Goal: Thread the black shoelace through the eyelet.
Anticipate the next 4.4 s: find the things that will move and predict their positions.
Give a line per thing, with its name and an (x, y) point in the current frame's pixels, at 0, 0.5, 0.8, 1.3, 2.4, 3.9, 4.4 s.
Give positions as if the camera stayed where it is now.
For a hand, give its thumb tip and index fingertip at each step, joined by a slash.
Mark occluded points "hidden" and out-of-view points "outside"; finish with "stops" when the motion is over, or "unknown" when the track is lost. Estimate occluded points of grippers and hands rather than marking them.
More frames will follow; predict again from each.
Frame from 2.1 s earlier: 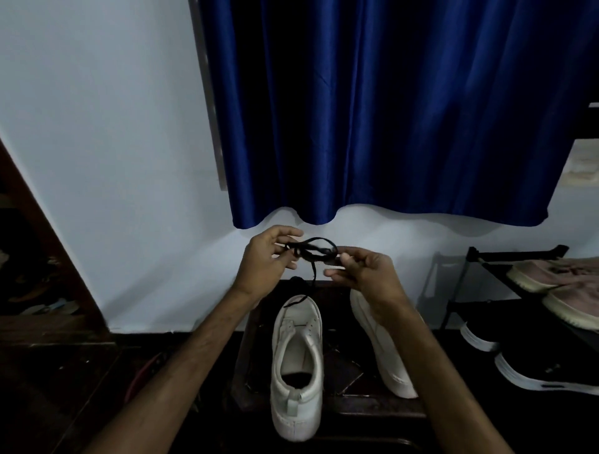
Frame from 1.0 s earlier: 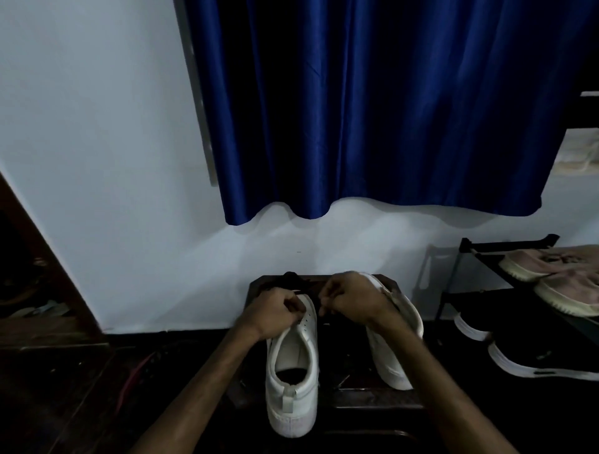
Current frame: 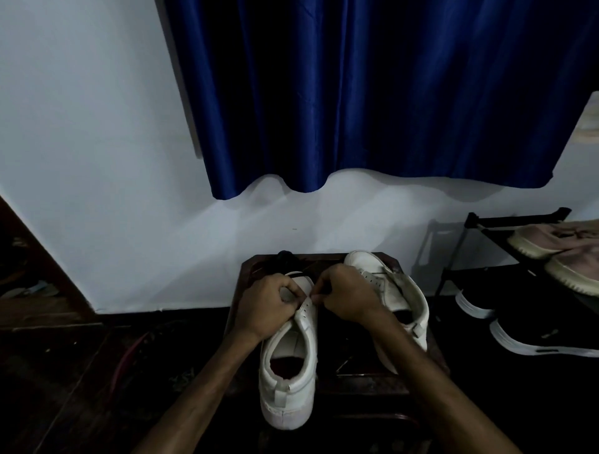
black shoelace: (312, 296) (293, 288) (290, 281) (283, 297) (283, 295) (265, 306) (279, 306)
white sneaker: (288, 352) (288, 351) (288, 352) (287, 352) (304, 349) (308, 349) (308, 351)
left hand: (301, 300)/(305, 300) (285, 286)/(287, 293) (300, 307)/(277, 320) (270, 299)/(265, 311) (279, 308)/(282, 304) (215, 297)/(210, 297) (260, 298)/(257, 303)
right hand: (316, 296)/(313, 295) (293, 291)/(294, 290) (298, 293)/(295, 294) (289, 297)/(290, 299) (292, 301)/(291, 301) (293, 316)/(299, 290) (293, 318)/(302, 291)

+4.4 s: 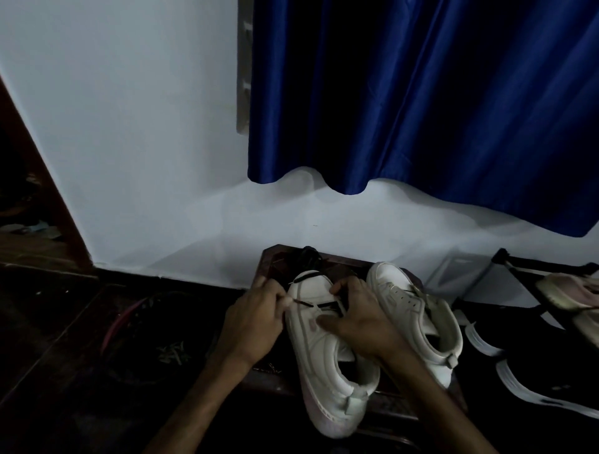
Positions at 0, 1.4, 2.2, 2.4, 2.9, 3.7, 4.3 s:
black shoelace: (305, 303) (326, 305) (309, 304) (313, 304) (318, 304) (319, 301) (338, 312)
white sneaker: (330, 356) (332, 356) (328, 354) (328, 354) (328, 354) (337, 358) (342, 365)
left hand: (288, 291)/(283, 295) (310, 302)/(293, 292) (244, 272)/(248, 277) (270, 284)/(275, 290) (284, 269)/(285, 271) (334, 312)/(313, 294) (295, 167)/(315, 179)
right hand: (318, 318)/(332, 292) (318, 316)/(327, 291) (339, 286)/(347, 290) (347, 287)/(365, 298) (369, 246)/(374, 250) (387, 286)/(385, 282) (447, 160)/(426, 158)

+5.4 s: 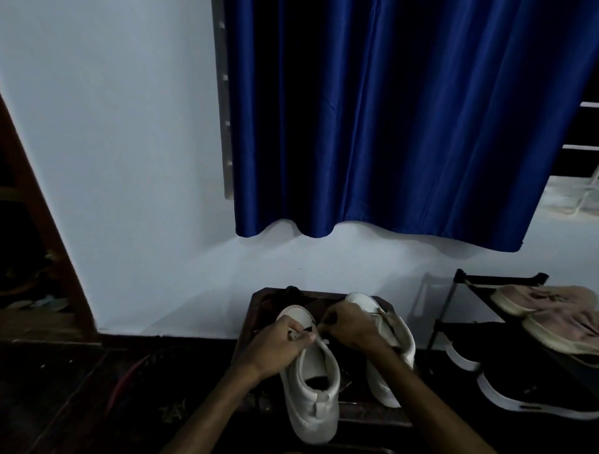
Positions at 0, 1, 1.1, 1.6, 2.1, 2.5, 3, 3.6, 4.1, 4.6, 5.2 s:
black shoelace: (307, 330) (338, 208) (337, 171) (341, 153) (301, 331) (309, 329) (357, 251) (325, 122) (338, 145) (336, 227) (299, 330)
white sneaker: (311, 374) hidden hidden hidden (308, 373) (313, 374) (329, 344) stops
left hand: (316, 335)/(304, 331) (278, 51)/(287, 29) (292, 11)/outside outside (283, 252)/(283, 258) (315, 337)/(308, 337) (274, 190)/(283, 184) outside outside outside (262, 278)/(269, 278)
right hand: (318, 325)/(319, 324) (346, 63)/(336, 63) (345, 29)/(333, 30) outside (321, 306)/(320, 311) (336, 322)/(340, 320) (348, 165)/(342, 170) outside outside outside (352, 223)/(352, 226)

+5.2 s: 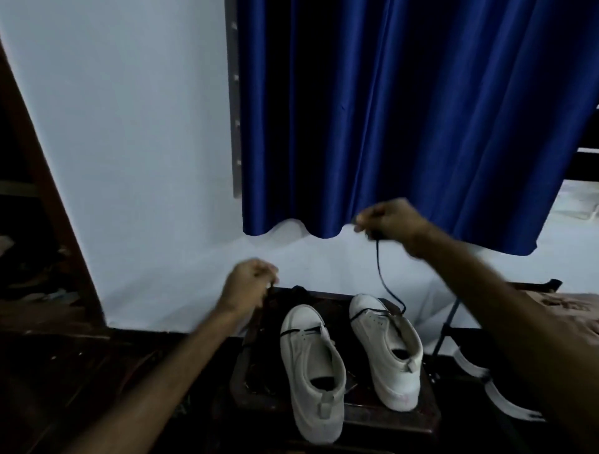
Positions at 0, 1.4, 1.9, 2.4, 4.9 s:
black shoelace: (305, 330) (304, 329) (299, 328) (289, 331) (264, 373)
left hand: (269, 277)/(276, 277) (300, 338)/(308, 328) (300, 337)/(303, 327) (298, 334)/(295, 332) unknown
right hand: (361, 224)/(360, 227) (308, 337)/(314, 323) (307, 340)/(309, 322) (305, 327)/(303, 319) (275, 346)/(277, 338)

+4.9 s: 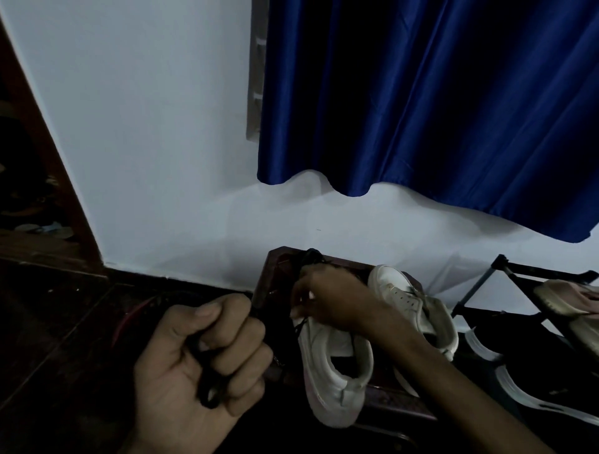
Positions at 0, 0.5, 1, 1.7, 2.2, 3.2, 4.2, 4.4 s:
black shoelace: (276, 344) (310, 307) (318, 301) (332, 301) (342, 301) (347, 310) (341, 303) (338, 305)
white sneaker: (335, 360) (335, 360) (335, 360) (337, 348) (343, 350) (323, 348) (331, 349) (330, 348)
right hand: (290, 316)/(293, 307) (290, 238)/(291, 233) (325, 221)/(331, 217) (335, 290)/(353, 297) (361, 303)/(365, 315) (363, 309)/(362, 320) (350, 309)/(352, 309) (365, 360)/(360, 348)

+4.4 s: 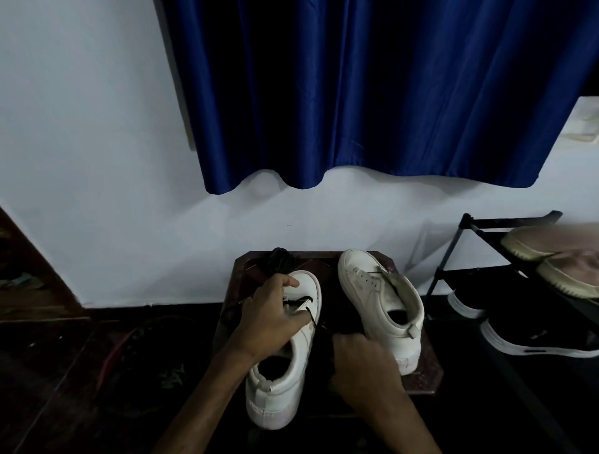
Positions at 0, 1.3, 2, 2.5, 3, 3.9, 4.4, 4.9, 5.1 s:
black shoelace: (302, 302) (299, 303) (299, 302) (294, 294) (307, 291) (300, 292) (296, 293) (291, 292) (290, 293)
white sneaker: (281, 354) (279, 353) (282, 353) (297, 341) stops
left hand: (310, 312)/(301, 285) (309, 315)/(298, 282) (277, 307)/(278, 311) (258, 296)/(266, 301) (301, 233)/(319, 240) (295, 245)/(294, 251) (298, 256)/(289, 256) (281, 299)/(285, 307) (271, 303)/(274, 312)
right hand: (336, 352)/(332, 340) (317, 313)/(319, 309) (312, 317)/(322, 321) (327, 298)/(331, 296) (322, 199)/(311, 181) (354, 220)/(349, 213) (306, 252)/(303, 255) (296, 290)/(294, 295) (292, 294)/(294, 301)

